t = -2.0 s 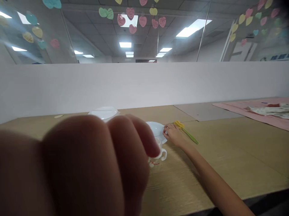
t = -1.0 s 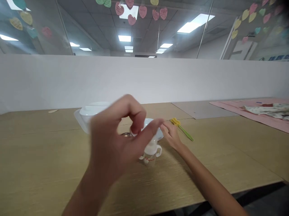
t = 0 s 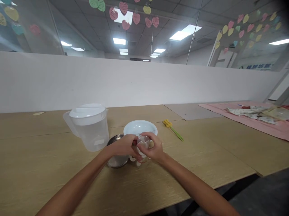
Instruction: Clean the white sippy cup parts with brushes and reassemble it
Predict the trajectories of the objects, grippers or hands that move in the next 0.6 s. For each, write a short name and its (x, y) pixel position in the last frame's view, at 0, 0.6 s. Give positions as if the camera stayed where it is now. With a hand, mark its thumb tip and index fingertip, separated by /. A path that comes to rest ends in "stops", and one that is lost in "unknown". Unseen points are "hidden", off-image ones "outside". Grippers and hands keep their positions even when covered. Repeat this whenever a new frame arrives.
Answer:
clear plastic dome cap: (144, 142) (144, 136)
right hand: (139, 145)/(143, 134) (143, 140)/(141, 132)

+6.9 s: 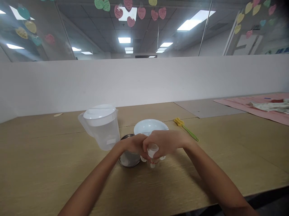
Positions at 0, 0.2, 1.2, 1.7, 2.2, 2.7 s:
white screw collar ring: (153, 151) (154, 150) (171, 99) (157, 113) (149, 113) (153, 114)
clear silicone nipple: (153, 146) (156, 140) (177, 97) (160, 110) (155, 107) (161, 109)
weighted sippy straw: hidden hidden (150, 117) (149, 133) hidden hidden
left hand: (151, 162)/(149, 153) (152, 163)/(152, 153) (151, 117)/(151, 122) (159, 123)/(150, 105) (157, 115)/(156, 108) (160, 121)/(159, 109)
right hand: (156, 157)/(147, 153) (149, 144)/(153, 145) (179, 95)/(178, 93) (160, 107)/(160, 106) (150, 111)/(153, 113) (159, 103)/(158, 114)

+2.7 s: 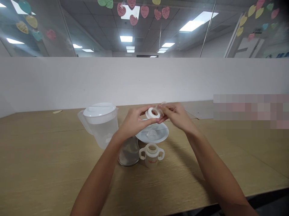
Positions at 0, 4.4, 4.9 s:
white screw collar ring: (153, 113) (146, 135) (146, 135)
clear silicone nipple: (161, 109) (159, 135) (159, 135)
yellow sponge brush with green handle: hidden (183, 127) (176, 121)
left hand: (160, 120)/(160, 108) (84, 97)/(82, 98) (157, 126)/(154, 132)
right hand: (160, 103)/(159, 113) (186, 132)/(187, 132) (179, 126)/(177, 126)

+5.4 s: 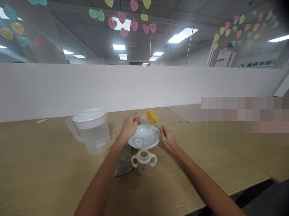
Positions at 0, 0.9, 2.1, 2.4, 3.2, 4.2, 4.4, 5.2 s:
clear plastic dome cap: (147, 140) (147, 140) (147, 140) (145, 136) (137, 119) (140, 128) (120, 133) (120, 153)
weighted sippy straw: (141, 118) (139, 119) (120, 147) (114, 155) stops
yellow sponge brush with green handle: (158, 124) (154, 127) (163, 122) (162, 122) (156, 129) (153, 136) (164, 123) (160, 125)
left hand: (139, 117)/(139, 114) (140, 116)/(139, 125) (126, 142)/(125, 142) (148, 142)/(147, 135) (142, 114)/(140, 115) (147, 135)/(150, 124) (123, 138)/(125, 127) unknown
right hand: (161, 129)/(160, 132) (158, 135)/(156, 133) (165, 128)/(164, 130) (165, 128)/(164, 130) (159, 134)/(158, 133) (156, 139)/(158, 142) (165, 128)/(166, 133) (163, 129)/(164, 130)

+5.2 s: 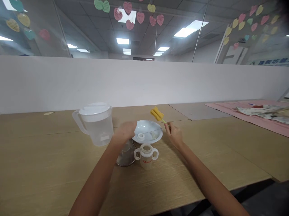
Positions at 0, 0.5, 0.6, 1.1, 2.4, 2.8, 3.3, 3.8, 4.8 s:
white screw collar ring: (141, 136) (141, 136) (141, 136) (141, 136) hidden (146, 127) (140, 121) hidden hidden
clear silicone nipple: (154, 136) (151, 131) (150, 130) (144, 124) (129, 152) (129, 152) (129, 152) hidden hidden
yellow sponge brush with green handle: (163, 121) (162, 119) (162, 120) (161, 128) (160, 127) (161, 125) (160, 127) (165, 123) (170, 122)
right hand: (165, 124)/(166, 126) (165, 124)/(166, 125) (165, 124)/(166, 127) (163, 130)/(165, 133) (163, 129)/(165, 132) (164, 129)/(166, 132) (162, 130)/(165, 133) (167, 127)/(170, 132) (172, 127)/(170, 129)

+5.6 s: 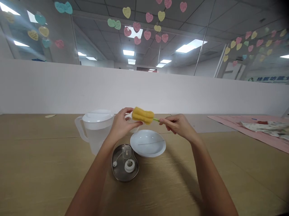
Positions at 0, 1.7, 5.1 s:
white two-handled sippy cup body: (134, 123) (166, 158) (159, 168)
weighted sippy straw: (118, 159) (118, 159) (139, 125)
yellow sponge brush with green handle: (153, 119) hidden (175, 145)
left hand: (142, 122)/(135, 111) (177, 160)/(171, 134) (140, 124)/(140, 128)

